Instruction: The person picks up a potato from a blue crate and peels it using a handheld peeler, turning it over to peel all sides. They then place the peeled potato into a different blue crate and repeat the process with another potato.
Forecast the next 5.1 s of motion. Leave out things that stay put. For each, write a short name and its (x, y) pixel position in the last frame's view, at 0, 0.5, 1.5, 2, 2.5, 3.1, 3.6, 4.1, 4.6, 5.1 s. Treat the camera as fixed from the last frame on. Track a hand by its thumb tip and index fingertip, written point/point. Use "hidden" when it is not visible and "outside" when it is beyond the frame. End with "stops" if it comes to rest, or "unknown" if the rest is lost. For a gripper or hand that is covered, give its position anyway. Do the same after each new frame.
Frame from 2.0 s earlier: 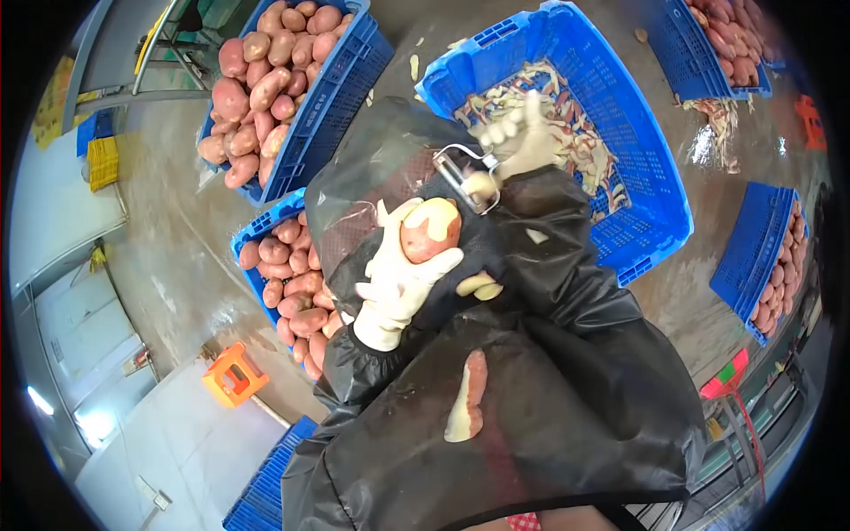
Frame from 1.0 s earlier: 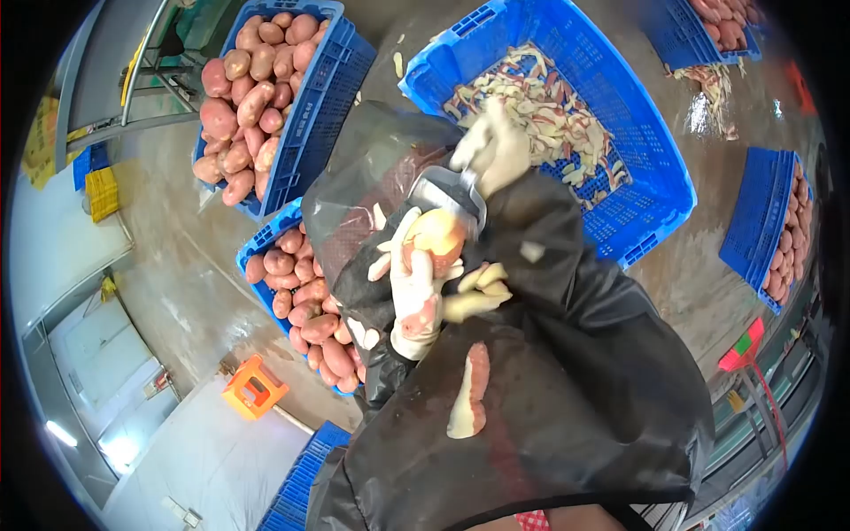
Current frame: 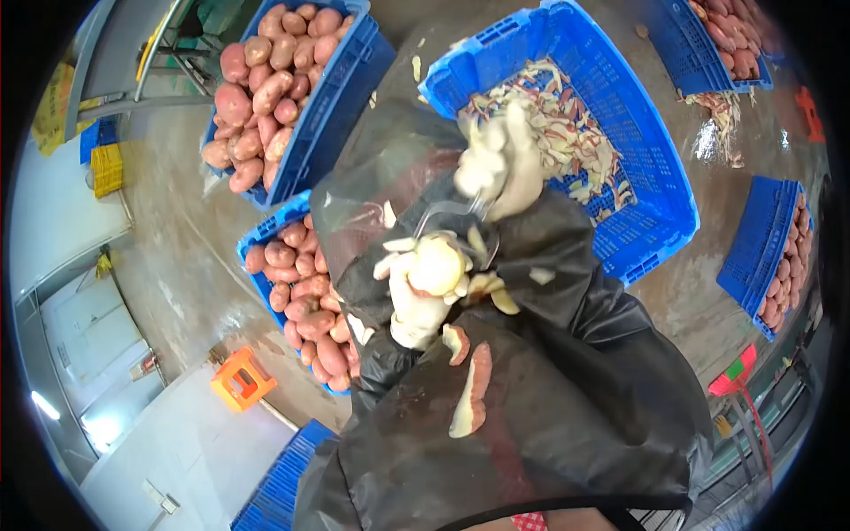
metal Y-shaped peeler: (462, 223) (493, 261) (458, 265) (481, 197) (482, 228) (473, 193) (463, 197) (465, 249) (488, 248) (485, 211)
red-skinned potato: (437, 264) (472, 277) (462, 275) (455, 258) (452, 257) (446, 256) (439, 262) (468, 267) (484, 277) (465, 269)
left hand: (407, 253)/(446, 240) (494, 297)/(463, 255) (483, 292)/(447, 247) (479, 288)/(453, 230) (472, 288)/(448, 225) (466, 290)/(440, 229) (429, 289)/(430, 242) (473, 291)/(458, 233) (508, 307)/(485, 247) (478, 306)/(461, 245)
right hand: (515, 103)/(497, 137) (545, 137)/(533, 170) (468, 142)/(461, 181) (530, 109)/(517, 142) (528, 114)/(514, 148) (512, 115)/(500, 140) (520, 113)/(499, 138) (497, 130)/(479, 154) (520, 136)/(495, 161) (539, 133)/(514, 153)

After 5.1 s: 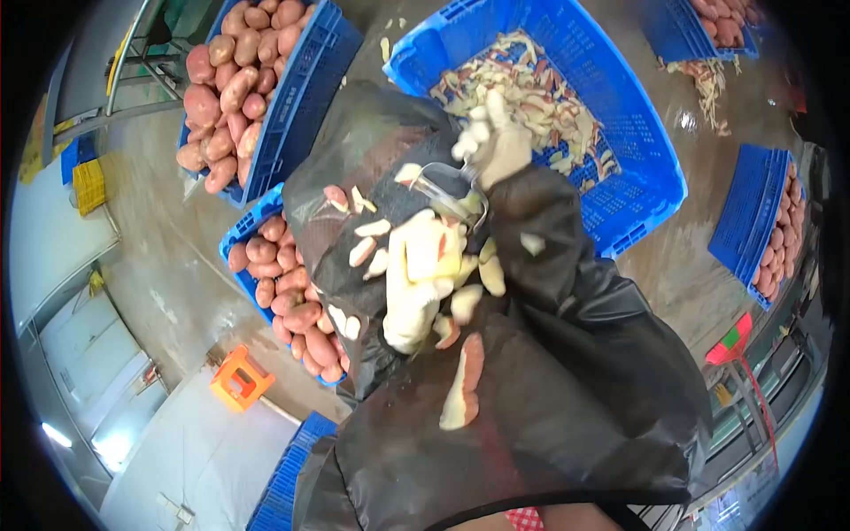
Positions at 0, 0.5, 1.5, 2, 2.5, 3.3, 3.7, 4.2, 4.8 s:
metal Y-shaped peeler: (453, 189) (453, 179) (463, 205) (422, 193) (423, 184) (431, 230) (456, 148) (465, 159) (439, 241)
large oblong red-skinned potato: hidden hidden hidden hidden hidden (358, 259) (432, 245) (430, 237) (429, 250)
left hand: (450, 288)/(430, 226) (432, 272)/(429, 215) (452, 292)/(437, 225) unknown
right hand: (505, 103)/(479, 125) (502, 94)/(474, 116) (493, 100)/(475, 115) (423, 70)/(407, 107) (407, 73)/(377, 100) (417, 64)/(433, 121) (506, 67)/(494, 98) (490, 91)/(482, 136) (449, 127)/(449, 137)

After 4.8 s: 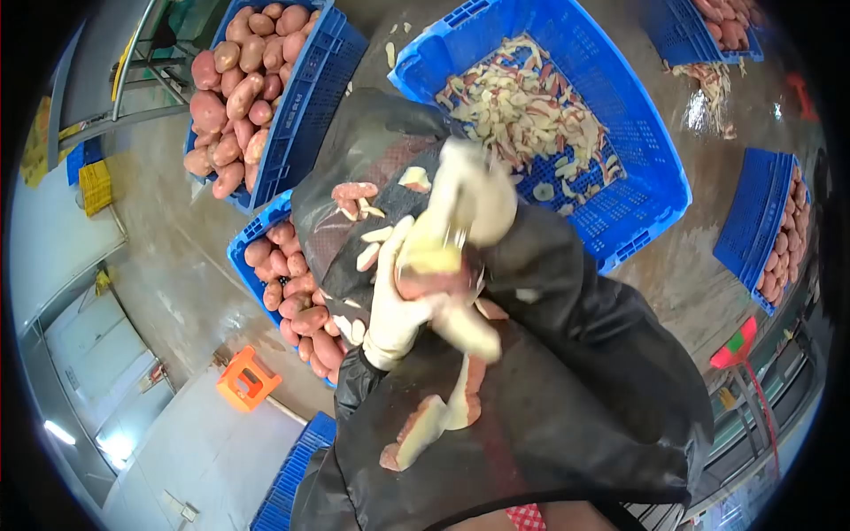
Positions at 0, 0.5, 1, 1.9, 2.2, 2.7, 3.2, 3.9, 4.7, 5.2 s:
metal Y-shaped peeler: (444, 252) (452, 200) (417, 250) (432, 174) (442, 170) (456, 218) (455, 229) (477, 236) (449, 243) (423, 248)
large oblong red-skinned potato: (433, 263) (421, 253) (418, 257) (408, 243) (407, 244) (418, 241) (450, 251) (450, 278) (433, 257) (419, 255)
left hand: (446, 301)/(410, 223) (388, 276)/(403, 235) (450, 284)/(403, 240) (440, 282)/(389, 221) (425, 274)/(381, 218) (389, 260)/(390, 221) (460, 282)/(432, 232) (458, 291)/(431, 253) (460, 285)/(419, 226) (446, 279)/(397, 221)
right hand: (453, 140)/(453, 149) (489, 98)/(484, 139) (451, 129)/(449, 166) (459, 113)/(465, 134) (459, 109)/(467, 132) (460, 114)/(471, 138) (516, 93)/(506, 132) (508, 110)/(505, 143) (495, 128)/(474, 151) (468, 113)/(462, 159)

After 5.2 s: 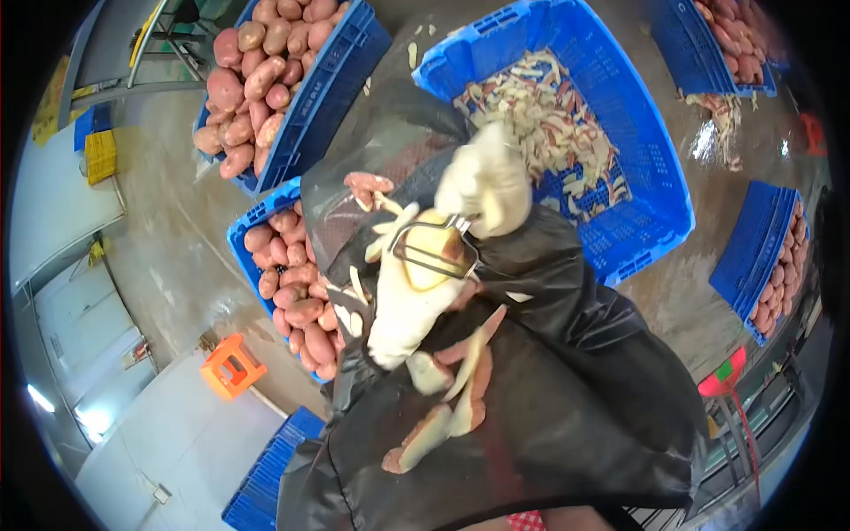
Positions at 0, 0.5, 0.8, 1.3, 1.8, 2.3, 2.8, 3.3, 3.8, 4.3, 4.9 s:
metal Y-shaped peeler: (438, 244) (445, 238) (456, 185) (485, 176) (483, 166) (488, 178) (476, 215) (473, 249) (471, 233) (501, 198) (550, 202)
large oblong red-skinned potato: (433, 252) (433, 245) (430, 244) (424, 244) (432, 240) (449, 254) (439, 252) (440, 260) (452, 248) (467, 253) (388, 277)
left hand: (457, 278)/(414, 215) (456, 274)/(410, 201) (450, 271)/(409, 201) (453, 268)/(400, 209) (456, 274)/(421, 199) (468, 292)/(453, 211) (438, 287)/(445, 233) (409, 240)/(440, 219) (473, 259)/(439, 220) (483, 261)/(452, 237) (381, 257)/(391, 219)
right hand: (497, 116)/(485, 160) (499, 106)/(490, 143) (498, 96)/(489, 126) (579, 83)/(556, 121) (539, 87)/(525, 121) (534, 89)/(517, 128) (524, 106)/(515, 143) (517, 116)/(509, 151) (532, 107)/(523, 140) (553, 106)/(542, 143) (616, 90)/(604, 114)

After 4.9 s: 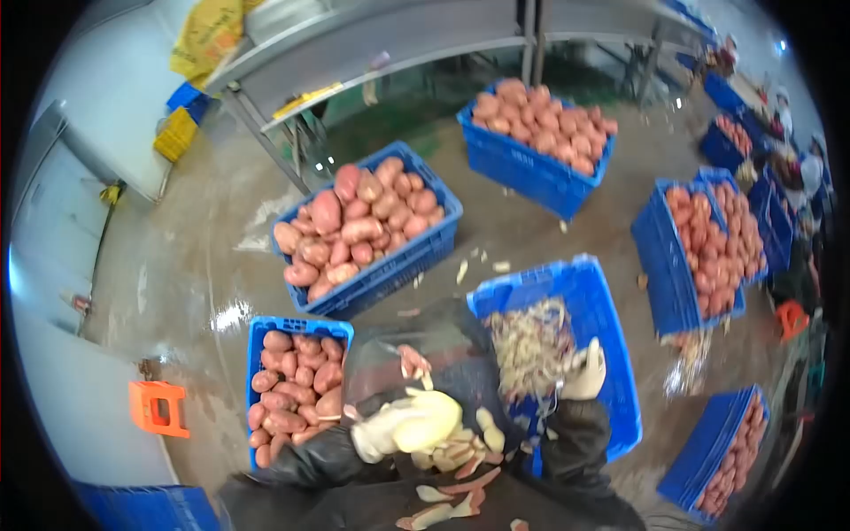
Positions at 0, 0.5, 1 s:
metal Y-shaped peeler: (535, 406) (452, 403) (456, 396)
large oblong red-skinned potato: (429, 419) outside hidden
left hand: (435, 405)/(443, 387) (318, 353)/(347, 389) (409, 402)/(405, 383)
right hand: (597, 342)/(585, 356) (496, 347)/(477, 362) (495, 336)/(476, 349)

